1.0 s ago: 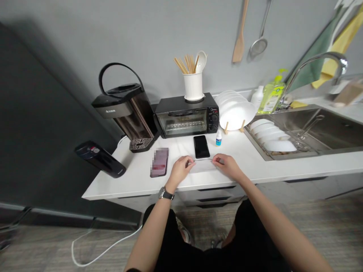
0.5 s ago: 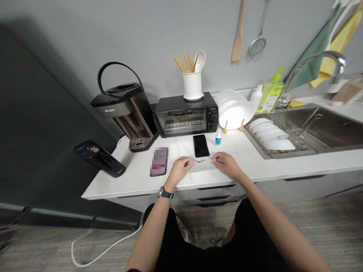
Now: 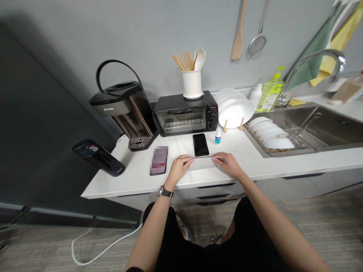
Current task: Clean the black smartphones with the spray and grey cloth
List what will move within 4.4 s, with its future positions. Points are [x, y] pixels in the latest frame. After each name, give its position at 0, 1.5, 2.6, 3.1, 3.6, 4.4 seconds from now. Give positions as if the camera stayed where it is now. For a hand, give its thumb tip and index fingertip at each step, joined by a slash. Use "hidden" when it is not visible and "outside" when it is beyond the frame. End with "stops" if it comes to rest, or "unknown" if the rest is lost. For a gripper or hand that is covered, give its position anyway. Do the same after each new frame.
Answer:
grey cleaning cloth: [202, 162] [203, 173] [204, 169] stops
small white spray bottle: [218, 136] [218, 136] [208, 181] [224, 254] [272, 206] [218, 164]
left hand: [194, 161]/[196, 161] [198, 179]/[200, 166] [199, 190]/[199, 181] [225, 260]/[219, 256] unknown
right hand: [213, 159]/[210, 162] [209, 170]/[205, 161] [212, 179]/[209, 184] [221, 266]/[226, 251] [270, 190]/[261, 199] [214, 166]/[207, 156]

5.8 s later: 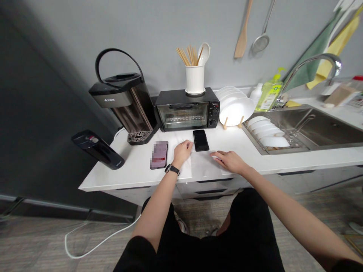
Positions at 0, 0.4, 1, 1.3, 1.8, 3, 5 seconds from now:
small white spray bottle: [218, 159] [225, 164] [217, 192] [219, 196] [222, 195] [228, 131] [227, 132]
left hand: [192, 143]/[192, 146] [197, 149]/[197, 151] [225, 198]/[209, 198] [222, 195]/[209, 201] [221, 205]/[215, 204] [209, 224]/[210, 222] [200, 148]/[200, 134]
right hand: [214, 159]/[210, 155] [223, 167]/[216, 157] [220, 198]/[208, 187] [219, 200]/[206, 189] [219, 199]/[212, 189] [219, 131]/[223, 131] [211, 128]/[206, 133]

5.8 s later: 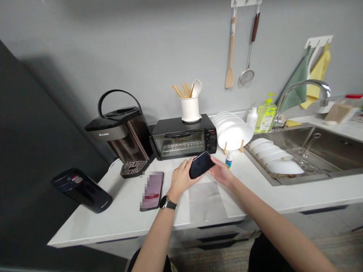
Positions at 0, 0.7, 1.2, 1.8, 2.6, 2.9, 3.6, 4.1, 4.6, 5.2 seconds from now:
black smartphone: [201, 165] [202, 168] [202, 164] [201, 167] [181, 162] [181, 163] [185, 160] [200, 170] [197, 174] [197, 174]
dark translucent phone case: hidden hidden hidden hidden [197, 169] [198, 171] [203, 177] [210, 197] [211, 196] [176, 206]
left hand: [201, 175]/[195, 157] [204, 183]/[198, 160] [203, 178]/[197, 157] [203, 179]/[199, 159] [184, 163]/[183, 152] [181, 161]/[189, 156] [189, 165]/[183, 154] [198, 177]/[199, 166] [200, 175]/[198, 162] [171, 225]/[169, 203]
right hand: [209, 158]/[204, 156] [209, 160]/[204, 162] [212, 156]/[206, 153] [212, 162]/[209, 155] [207, 168]/[204, 157] [209, 169]/[202, 163] [213, 178]/[211, 178] [228, 198]/[223, 198] [230, 199]/[225, 199] [212, 190]/[213, 179]

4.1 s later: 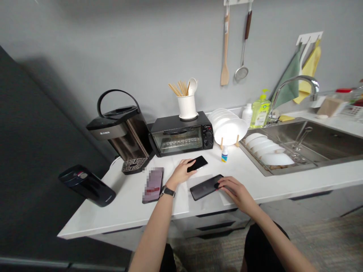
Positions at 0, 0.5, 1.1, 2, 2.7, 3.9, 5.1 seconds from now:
grey cleaning cloth: [205, 202] [205, 202] [205, 202] [209, 174] [207, 184] [203, 176] [208, 183]
dark translucent phone case: [206, 187] [208, 187] [175, 196] [202, 189] [206, 187] stops
left hand: [196, 170]/[197, 160] [197, 168]/[195, 156] [171, 212]/[169, 193] [200, 202]/[195, 177] [202, 202]/[194, 175] [200, 199]/[195, 175] [205, 200]/[196, 175]
right hand: [223, 187]/[219, 187] [224, 188]/[220, 188] [209, 181]/[210, 172] [213, 187]/[209, 181] [210, 203]/[206, 191] [197, 192]/[199, 184] [210, 197]/[208, 190]

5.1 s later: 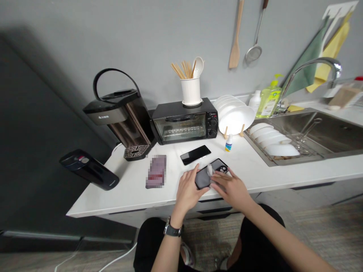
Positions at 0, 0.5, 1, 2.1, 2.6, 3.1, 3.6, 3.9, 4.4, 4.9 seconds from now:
grey cleaning cloth: [211, 172] [203, 168] [220, 162] [211, 163] [214, 164] [201, 181] [216, 160] [201, 175] [218, 162] [198, 181]
left hand: [207, 188]/[199, 164] [201, 188]/[200, 165] [207, 188]/[201, 165] [205, 186]/[200, 164] [208, 188]/[200, 164] [198, 186]/[199, 163] [208, 186]/[200, 161] [199, 183]/[199, 162] [208, 186]/[199, 161] [198, 185]/[198, 162]
right hand: [213, 185]/[210, 179] [195, 184]/[199, 177] [217, 175]/[217, 169] [203, 176]/[205, 169] [215, 179]/[213, 172] [196, 190]/[193, 185] [212, 172]/[215, 164] [196, 182]/[195, 176] [218, 173]/[217, 167] [195, 190]/[193, 183]

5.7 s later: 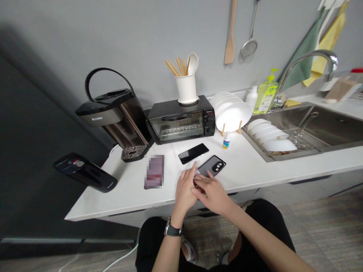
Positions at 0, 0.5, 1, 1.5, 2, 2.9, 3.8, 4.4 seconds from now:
grey cleaning cloth: [197, 178] [214, 161] [202, 177] [210, 163] [206, 173] [208, 174] [211, 169] [201, 178]
left hand: [197, 185]/[197, 162] [207, 185]/[199, 161] [201, 185]/[197, 163] [207, 187]/[199, 163] [208, 187]/[199, 163] [208, 188]/[200, 163] [208, 187]/[200, 163] [202, 185]/[198, 163]
right hand: [193, 189]/[193, 180] [211, 173]/[213, 162] [200, 196]/[198, 185] [205, 172]/[208, 163] [213, 184]/[209, 179] [217, 186]/[210, 179] [217, 182]/[213, 175] [202, 189]/[199, 184]

